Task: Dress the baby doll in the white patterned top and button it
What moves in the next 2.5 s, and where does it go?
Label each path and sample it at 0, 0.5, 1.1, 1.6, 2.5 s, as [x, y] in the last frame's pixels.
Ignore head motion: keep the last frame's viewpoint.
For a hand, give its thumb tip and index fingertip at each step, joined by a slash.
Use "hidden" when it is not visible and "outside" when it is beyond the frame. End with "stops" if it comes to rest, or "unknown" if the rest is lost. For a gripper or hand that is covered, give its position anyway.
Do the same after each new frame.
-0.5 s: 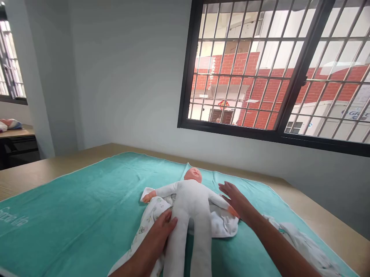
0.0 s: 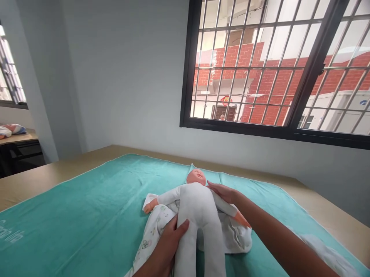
baby doll with white cloth body: [198, 208] [184, 190] [122, 177] stops
white baby top with faint floral print: [227, 233] [227, 233] [227, 233] [227, 233] [202, 222]
left hand: [190, 219]/[188, 209] [168, 192]/[174, 189] [108, 173]/[116, 177] [103, 173]/[103, 174] [197, 195]/[190, 183]
right hand: [209, 183]/[206, 193] [196, 166]/[194, 173] [142, 164]/[141, 168] [154, 172]/[155, 171] [242, 217]/[242, 219]

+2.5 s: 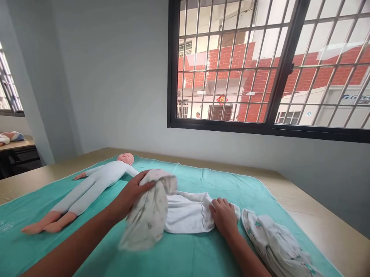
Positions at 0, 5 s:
white baby top with teal pattern: [276, 244] [297, 261]
right hand: [212, 206]/[212, 207] [312, 240]/[313, 249]

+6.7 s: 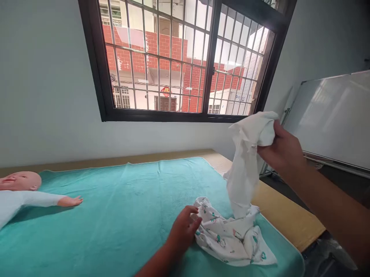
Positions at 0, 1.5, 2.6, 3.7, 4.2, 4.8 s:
white baby top with teal pattern: [246, 158] [135, 223] [131, 224] [129, 235] [136, 219] [134, 214]
white baby pants with teal pattern: [231, 237] [212, 223] stops
left hand: [200, 218]/[200, 216] [92, 225]/[106, 219] [97, 204]/[101, 197] [65, 223]/[73, 197] [105, 205]/[103, 197] [143, 244]/[143, 239]
right hand: [274, 122]/[265, 118] [173, 182]/[170, 183] [164, 192]/[165, 189] [179, 178]/[177, 175] [169, 184]/[170, 185] [177, 188]/[177, 188]

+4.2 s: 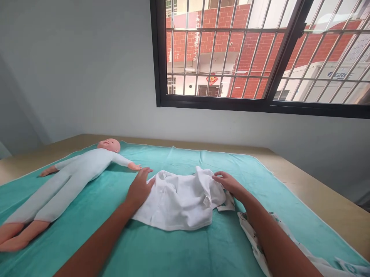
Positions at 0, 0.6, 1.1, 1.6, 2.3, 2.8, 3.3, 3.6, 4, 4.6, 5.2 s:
white baby top with teal pattern: [179, 200] [178, 195] [178, 196] [189, 207] [188, 208] [184, 208] [194, 210] stops
left hand: [156, 178]/[155, 171] [186, 228]/[186, 223] [191, 222]/[188, 224] [191, 221]/[194, 226] [158, 185]/[156, 184] [146, 176]/[148, 171] [158, 191]/[168, 184] [155, 200]/[152, 193] [129, 179]/[135, 170] [139, 181]/[139, 178] [193, 229]/[191, 215]
right hand: [214, 177]/[214, 179] [224, 184]/[222, 184] [220, 199]/[228, 205] [246, 219]/[248, 224] [248, 188]/[241, 186] [228, 195]/[221, 194] [227, 195]/[222, 194] [227, 195]/[222, 194] [228, 196]/[223, 194] [227, 196]/[222, 194] [220, 196]/[221, 197]

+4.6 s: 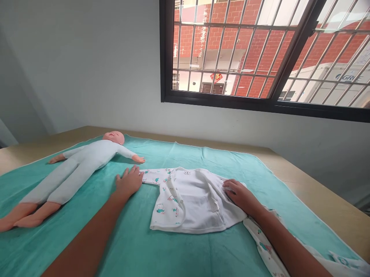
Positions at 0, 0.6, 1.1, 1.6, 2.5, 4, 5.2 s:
white baby top with teal pattern: [194, 200] [197, 200] [189, 200] [188, 201] [186, 202] [184, 198] [187, 204]
left hand: [143, 173]/[142, 170] [194, 218]/[192, 205] [160, 195]/[169, 192] [180, 191]/[178, 182] [168, 170]/[172, 167] [173, 226]/[171, 231] [179, 236]/[192, 214]
right hand: [228, 191]/[223, 189] [221, 190]/[221, 191] [223, 188]/[225, 191] [206, 195]/[204, 183] [200, 191]/[199, 176] [231, 224]/[222, 220] [212, 178]/[215, 180]

